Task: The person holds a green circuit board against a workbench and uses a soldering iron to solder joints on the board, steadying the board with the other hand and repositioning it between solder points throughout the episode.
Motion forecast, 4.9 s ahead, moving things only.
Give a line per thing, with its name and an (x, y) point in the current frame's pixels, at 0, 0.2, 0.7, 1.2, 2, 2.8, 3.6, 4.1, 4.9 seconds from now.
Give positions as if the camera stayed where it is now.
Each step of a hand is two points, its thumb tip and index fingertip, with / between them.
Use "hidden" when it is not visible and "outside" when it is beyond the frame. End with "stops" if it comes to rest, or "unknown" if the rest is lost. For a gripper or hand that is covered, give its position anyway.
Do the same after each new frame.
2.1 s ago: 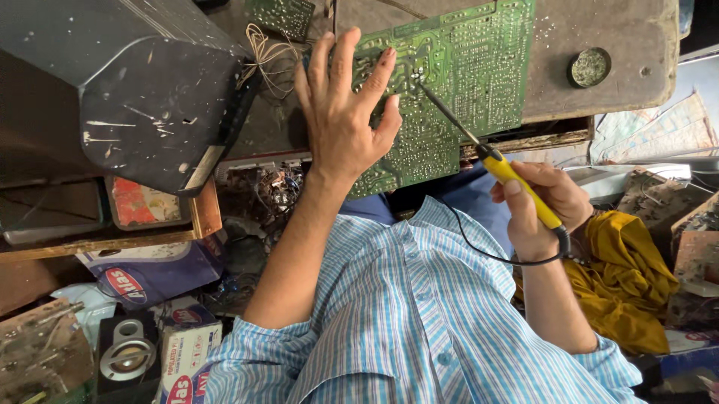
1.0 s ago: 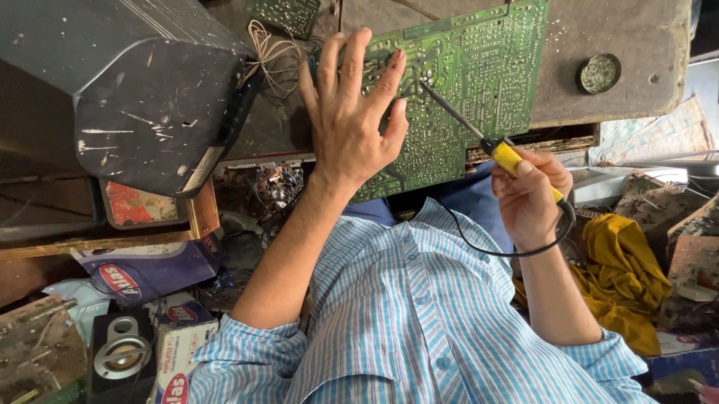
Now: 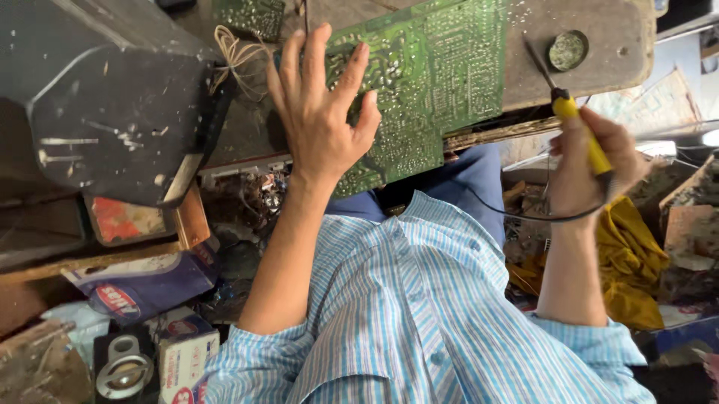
yellow soldering iron: (566, 110) (564, 117) (481, 155) (478, 156) (484, 151) (597, 114) (481, 158) (477, 153) (483, 154)
right hand: (589, 125)/(597, 118) (573, 131)/(579, 127) (498, 167)/(503, 159) (493, 166)/(494, 156) (501, 162)/(499, 157) (607, 121)/(608, 124) (498, 172)/(503, 164) (494, 164)/(495, 158) (501, 166)/(503, 161)

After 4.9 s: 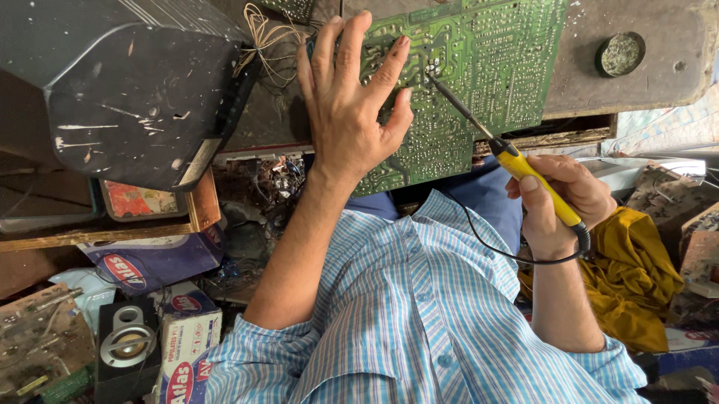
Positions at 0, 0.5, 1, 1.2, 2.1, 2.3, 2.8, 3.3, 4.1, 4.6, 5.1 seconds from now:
yellow soldering iron: (512, 160) (512, 158) (510, 159) (511, 159) (575, 169) (641, 148) (650, 121) (511, 160) (513, 143) (663, 172) (515, 169)
right hand: (531, 175)/(533, 169) (530, 171)/(531, 164) (529, 175)/(528, 167) (529, 173)/(529, 162) (592, 177)/(600, 175) (650, 158)/(652, 160) (661, 128)/(662, 128) (530, 174)/(532, 170) (535, 151)/(527, 144) (628, 163)/(637, 159) (522, 185)/(540, 177)

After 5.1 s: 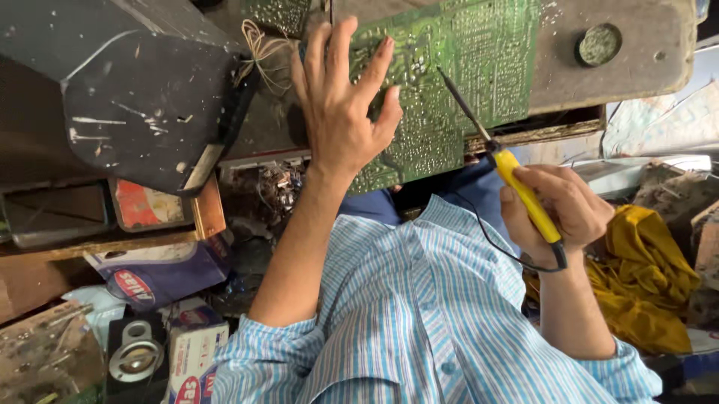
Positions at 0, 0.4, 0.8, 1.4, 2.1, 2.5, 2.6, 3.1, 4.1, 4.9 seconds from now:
yellow soldering iron: (507, 165) (493, 160) (490, 159) (493, 160) (496, 159) (492, 160) (490, 162) (477, 170) (468, 157) (603, 150)
right hand: (515, 180)/(531, 171) (497, 178)/(506, 165) (494, 179)/(504, 164) (498, 179)/(507, 166) (500, 176)/(510, 163) (499, 176)/(511, 165) (495, 178)/(507, 168) (478, 188)/(489, 175) (472, 178)/(483, 164) (608, 169)/(618, 165)

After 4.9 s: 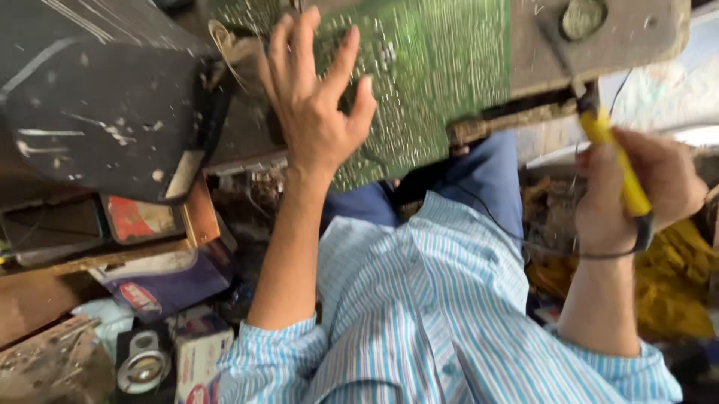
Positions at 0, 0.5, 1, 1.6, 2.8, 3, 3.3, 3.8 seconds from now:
yellow soldering iron: (597, 127) (478, 135) (469, 145) (467, 159) stops
left hand: (368, 77)/(357, 28) (372, 79)/(362, 33) (376, 87)/(366, 40) (379, 95)/(369, 49) (373, 83)/(354, 34) stops
right hand: (603, 146)/(614, 141) (492, 149)/(503, 139) (478, 160)/(488, 147) (475, 176)/(486, 162) (471, 176)/(482, 165) (477, 175)/(489, 164) stops

